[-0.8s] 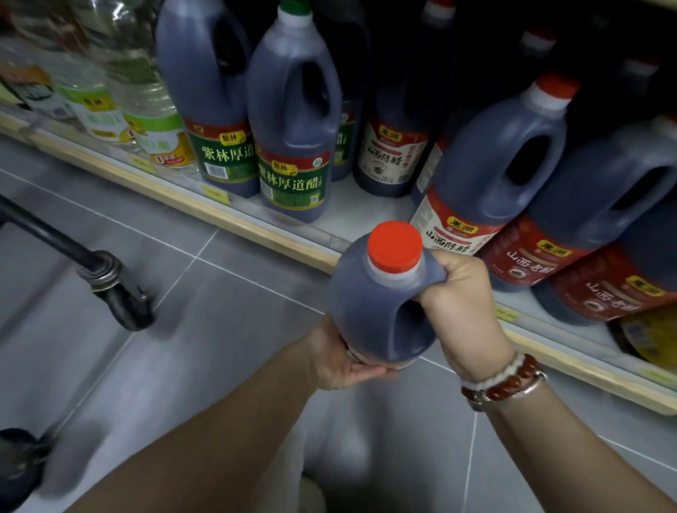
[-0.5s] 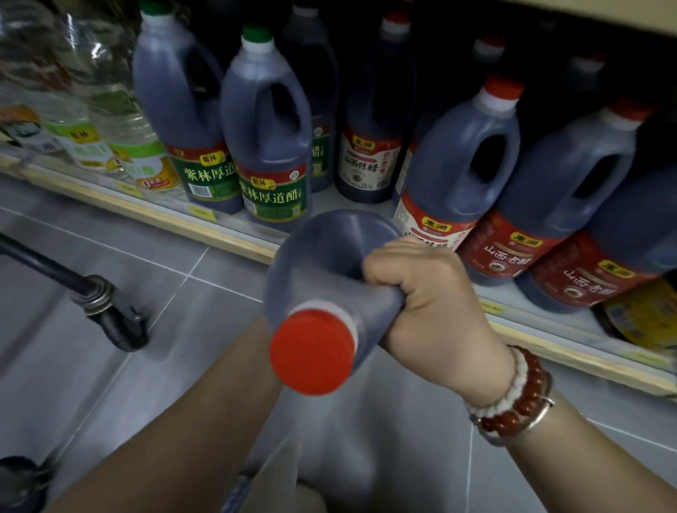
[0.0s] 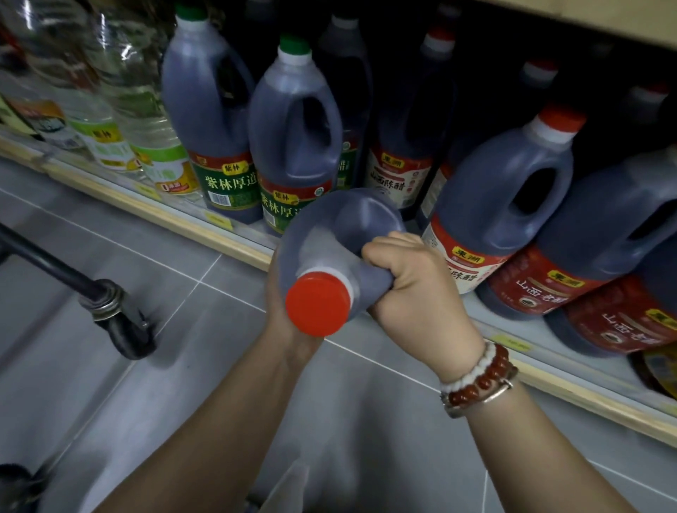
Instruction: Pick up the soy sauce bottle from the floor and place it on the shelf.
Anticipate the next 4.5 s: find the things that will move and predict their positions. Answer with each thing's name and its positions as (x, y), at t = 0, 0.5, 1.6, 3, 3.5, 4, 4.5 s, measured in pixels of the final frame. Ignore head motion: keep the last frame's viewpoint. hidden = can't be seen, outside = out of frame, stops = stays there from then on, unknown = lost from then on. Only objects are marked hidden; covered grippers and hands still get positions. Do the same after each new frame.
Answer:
dark jug with red cap and white-and-red label: (383, 242) (383, 186) (388, 170) (425, 174) stops
dark jug with red cap and red label: (592, 238) (592, 238) (592, 238) (595, 227) (618, 222) (613, 232) (618, 241)

